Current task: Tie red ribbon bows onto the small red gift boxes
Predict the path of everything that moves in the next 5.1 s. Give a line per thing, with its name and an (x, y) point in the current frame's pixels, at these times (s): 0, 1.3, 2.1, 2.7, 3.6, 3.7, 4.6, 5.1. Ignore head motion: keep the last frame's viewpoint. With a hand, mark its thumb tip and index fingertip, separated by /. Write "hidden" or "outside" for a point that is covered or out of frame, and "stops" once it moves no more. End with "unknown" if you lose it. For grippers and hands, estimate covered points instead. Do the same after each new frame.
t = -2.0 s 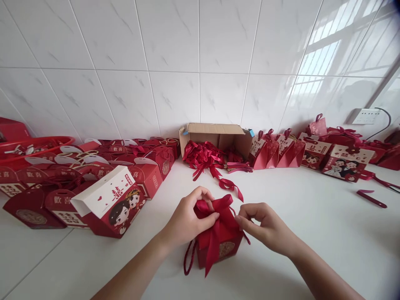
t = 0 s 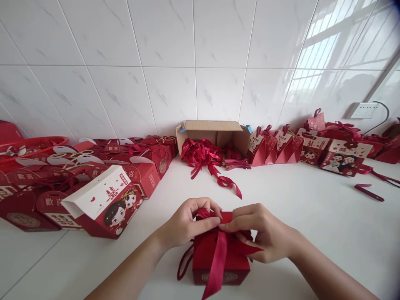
red gift box with gold emblem and cord handle: (221, 257) (218, 254) (244, 237) (315, 164) stops
red satin ribbon bow: (221, 227) (221, 228) (246, 216) (319, 154) stops
cartoon couple gift box with white flap: (105, 203) (105, 203) (105, 203) (105, 203) (104, 208) (121, 215) (194, 190) (194, 190)
long red satin ribbon: (226, 182) (226, 182) (226, 182) (224, 183) (243, 197) (242, 203) (249, 210) (249, 210)
right hand: (243, 238)/(220, 240) (237, 215)/(247, 212) (255, 263)/(257, 203) (240, 197)/(231, 192) (252, 181)/(251, 179) (241, 197)/(239, 194) (252, 162)/(252, 159) (245, 162)/(247, 163)

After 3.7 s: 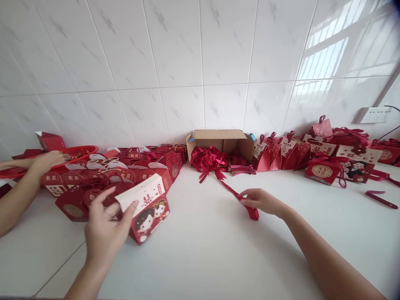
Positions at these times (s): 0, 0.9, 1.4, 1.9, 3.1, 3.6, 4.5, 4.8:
cartoon couple gift box with white flap: (145, 208) (203, 192) (202, 192) (203, 191) hidden hidden (207, 168) (204, 188)
long red satin ribbon: (245, 203) (252, 212) stops
short dark red handle strap: hidden hidden (243, 169) (245, 169) (234, 186) (229, 187) (223, 184) (240, 180)
left hand: (140, 201)/(117, 187) (199, 185)/(196, 182) (198, 185)/(196, 183) (199, 184)/(197, 183) (226, 170)/(239, 162) (221, 174)/(228, 171) (220, 163)/(223, 153) (200, 184)/(198, 171)
right hand: (244, 197)/(243, 196) (257, 167)/(257, 164) (251, 167)/(253, 168) (251, 167)/(252, 168) (238, 175)/(240, 174) (233, 179)/(236, 176) (235, 174)/(239, 174) (253, 163)/(258, 160)

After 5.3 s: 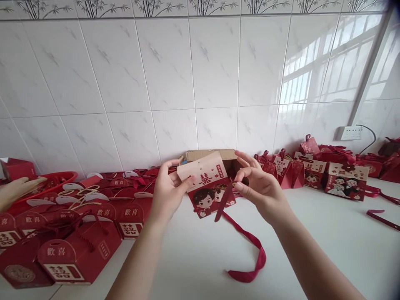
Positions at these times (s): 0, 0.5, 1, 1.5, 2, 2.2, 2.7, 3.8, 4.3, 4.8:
cartoon couple gift box with white flap: (208, 183) (218, 196) (220, 204) (228, 204) (233, 202) (228, 220) (225, 221) (228, 224) (224, 212) (221, 193)
short dark red handle strap: (224, 202) (217, 205) (219, 204) (230, 191) (214, 178) (193, 186) (205, 198) (211, 211) (227, 221) (228, 217)
left hand: (198, 176)/(184, 161) (206, 177)/(201, 176) (214, 184)/(211, 187) (233, 199)/(219, 180) (200, 184)/(198, 188) (185, 175)/(183, 167) (201, 188)/(210, 177) (220, 206)/(231, 209) (224, 216)/(232, 217) (211, 204)/(230, 211)
right hand: (234, 186)/(237, 186) (226, 188)/(229, 190) (227, 187)/(226, 190) (231, 183)/(238, 174) (232, 183)/(240, 177) (222, 203)/(228, 195) (225, 211)/(232, 206) (234, 218)/(241, 212) (241, 212)/(255, 213) (237, 200)/(234, 197)

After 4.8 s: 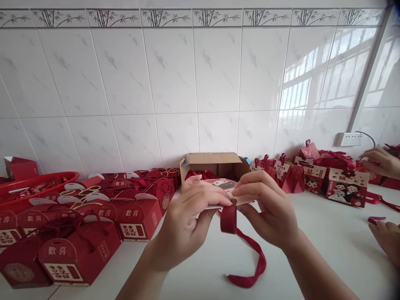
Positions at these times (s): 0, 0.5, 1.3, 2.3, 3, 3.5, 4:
cartoon couple gift box with white flap: (222, 195) (223, 200) (216, 208) (317, 185) stops
long red satin ribbon: (261, 255) (261, 255) (261, 255) (263, 250) (228, 255) (247, 234) (250, 241)
short dark red handle strap: (229, 218) (223, 215) (207, 177) (320, 171) stops
red gift box with rounded flaps: (138, 218) (138, 218) (138, 218) (138, 218) (141, 221) (160, 236) (209, 258)
left hand: (213, 204)/(232, 211) (221, 207)/(230, 207) (216, 184)/(208, 175) (245, 289)/(243, 280) (169, 230)/(159, 220) (152, 242)/(156, 224) (202, 251)/(207, 221)
right hand: (238, 201)/(235, 198) (238, 201)/(240, 203) (228, 194)/(228, 181) (242, 197)/(236, 197) (225, 253)/(226, 264) (242, 225)/(244, 236) (242, 230)/(248, 245)

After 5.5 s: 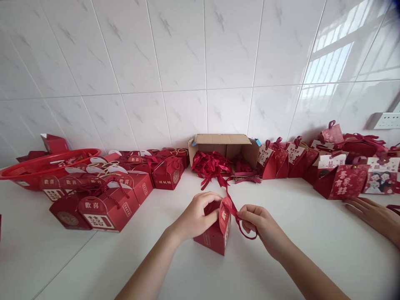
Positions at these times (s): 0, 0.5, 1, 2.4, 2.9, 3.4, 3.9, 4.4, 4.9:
long red satin ribbon: (236, 215) (239, 214) (240, 212) hidden (255, 196) (241, 226) (243, 225) (242, 224) (237, 210)
red gift box with rounded flaps: (214, 227) (216, 225) (216, 225) (214, 221) (211, 221) (216, 225) (221, 226) stops
left hand: (224, 209)/(232, 206) (225, 211)/(232, 207) (224, 209)/(233, 208) (213, 207)/(213, 197) (195, 197)/(196, 188) (198, 197)/(200, 189) (201, 202)/(203, 191) (207, 197)/(204, 191) (195, 193)/(187, 202)

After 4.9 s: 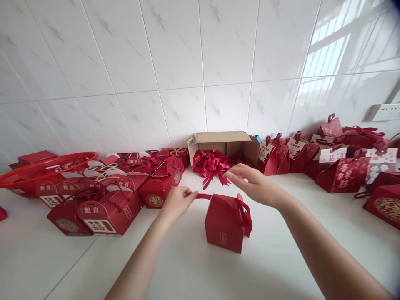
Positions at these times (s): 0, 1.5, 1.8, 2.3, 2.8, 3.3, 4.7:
long red satin ribbon: (241, 208) (232, 201) (231, 199) (234, 200) (234, 201) (254, 191) (257, 182)
left hand: (198, 193)/(189, 203) (201, 235)/(195, 246) (207, 228)/(209, 205) (189, 196)/(182, 206) (181, 195)/(181, 195) (198, 157)/(203, 157) (198, 122)/(215, 140)
right hand: (226, 174)/(227, 185) (269, 223)/(263, 223) (255, 208)/(242, 213) (260, 192)/(262, 194) (272, 194)/(269, 198) (265, 159)/(256, 157) (265, 133)/(254, 146)

